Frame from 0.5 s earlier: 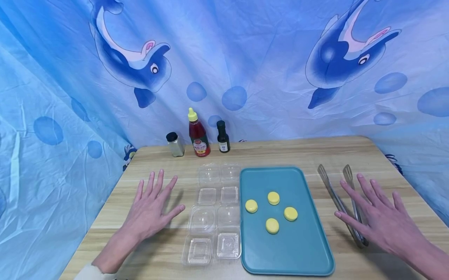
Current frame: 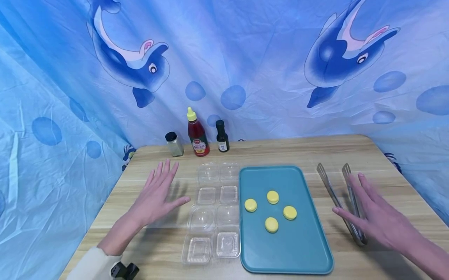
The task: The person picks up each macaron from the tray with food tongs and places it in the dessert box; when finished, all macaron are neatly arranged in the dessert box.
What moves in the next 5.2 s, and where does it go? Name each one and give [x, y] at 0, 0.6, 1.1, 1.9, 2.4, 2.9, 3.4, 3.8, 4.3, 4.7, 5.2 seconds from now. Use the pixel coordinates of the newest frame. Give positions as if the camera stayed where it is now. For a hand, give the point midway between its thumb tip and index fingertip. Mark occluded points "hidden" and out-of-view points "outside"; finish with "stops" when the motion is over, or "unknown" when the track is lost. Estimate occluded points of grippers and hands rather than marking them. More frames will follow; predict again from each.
metal food tongs: [344, 201] [344, 201] [344, 201] [343, 200] [343, 198] [340, 192] [317, 197] [307, 205] [303, 206] stops
left hand: [177, 180] [203, 170] [221, 178] [226, 189] stops
right hand: [343, 193] [351, 190] [346, 195] [346, 196] [348, 196] [342, 197] [322, 206] [314, 214] [311, 214] [309, 212] [308, 210]

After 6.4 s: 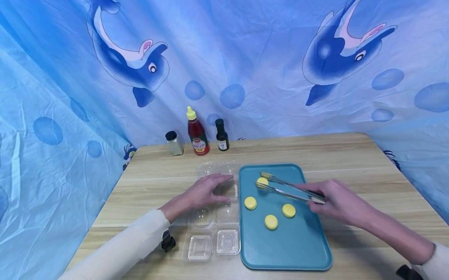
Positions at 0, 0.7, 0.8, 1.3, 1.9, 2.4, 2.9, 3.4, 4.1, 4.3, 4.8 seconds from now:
metal food tongs: [291, 191] [259, 188] [258, 188] [253, 190] [251, 190] [262, 186] [280, 198] [283, 206] stops
yellow macaron: [262, 184] [234, 186] [233, 186] [229, 188] stops
left hand: [228, 190] [227, 188] [227, 188] [227, 188] [227, 188] [228, 188] [223, 186] [206, 186] [201, 190] unknown
right hand: [298, 196] [266, 193] [264, 194] [259, 194] [256, 195] [269, 190] [287, 201] [291, 210] stops

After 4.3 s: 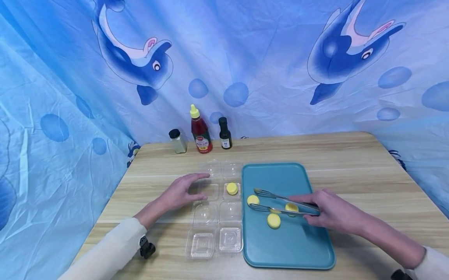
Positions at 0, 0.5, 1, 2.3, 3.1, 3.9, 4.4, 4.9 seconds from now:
metal food tongs: [285, 205] [283, 205] [284, 202] [234, 181] [228, 184] [228, 184] [238, 182] [267, 188]
yellow macaron: [253, 201] [253, 201] [254, 199] [209, 183] [206, 186] [207, 188] stops
right hand: [294, 210] [293, 209] [293, 207] [242, 184] [235, 186] [236, 185] [246, 184] [274, 190]

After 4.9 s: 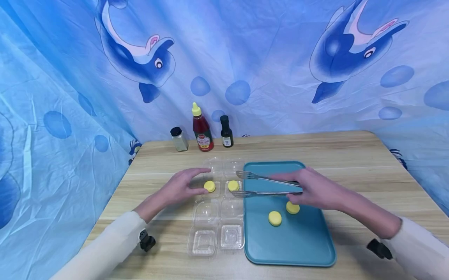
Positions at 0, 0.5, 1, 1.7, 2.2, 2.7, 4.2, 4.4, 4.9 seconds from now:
metal food tongs: [269, 186] [304, 201] [322, 209] [328, 210] [328, 209] [328, 209] [304, 213] [293, 217] [271, 227]
yellow macaron: [293, 207] [293, 207] [293, 207] [293, 207] [294, 206] [293, 205] [266, 211] [257, 216] [238, 230]
left hand: [205, 182] [216, 197] [226, 224] [227, 233] [229, 238] stops
right hand: [275, 188] [312, 204] [331, 213] [337, 215] [337, 214] [338, 213] [313, 218] [303, 224] [279, 231]

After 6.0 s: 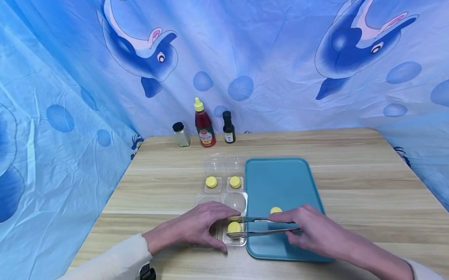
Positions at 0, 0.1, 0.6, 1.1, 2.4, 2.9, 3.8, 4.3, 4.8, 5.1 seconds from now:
metal food tongs: [264, 226] [264, 226] [263, 226] [272, 223] [312, 216] [312, 216] [312, 216] [308, 214] [285, 216] [261, 220]
yellow macaron: [276, 214] [276, 214] [276, 214] [276, 214] [276, 214] [276, 214] [276, 213] [272, 212] [249, 216] [227, 224]
right hand: [274, 228] [274, 228] [273, 228] [282, 226] [319, 222] [321, 224] [321, 223] [317, 220] [293, 220] [270, 223]

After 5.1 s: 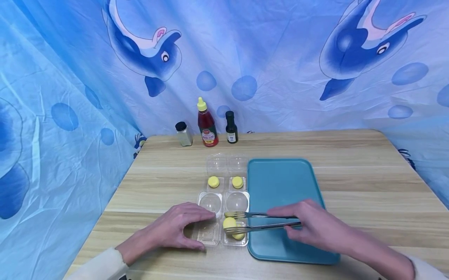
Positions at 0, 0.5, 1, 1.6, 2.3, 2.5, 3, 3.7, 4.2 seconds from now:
metal food tongs: [264, 221] [241, 225] [233, 226] [232, 225] [243, 221] [256, 205] [313, 178] [360, 183] [359, 187]
yellow macaron: [229, 224] [212, 230] [206, 231] [205, 231] [208, 233] stops
right hand: [272, 224] [250, 226] [243, 226] [242, 226] [252, 221] [265, 208] [322, 186] [371, 192] [371, 194]

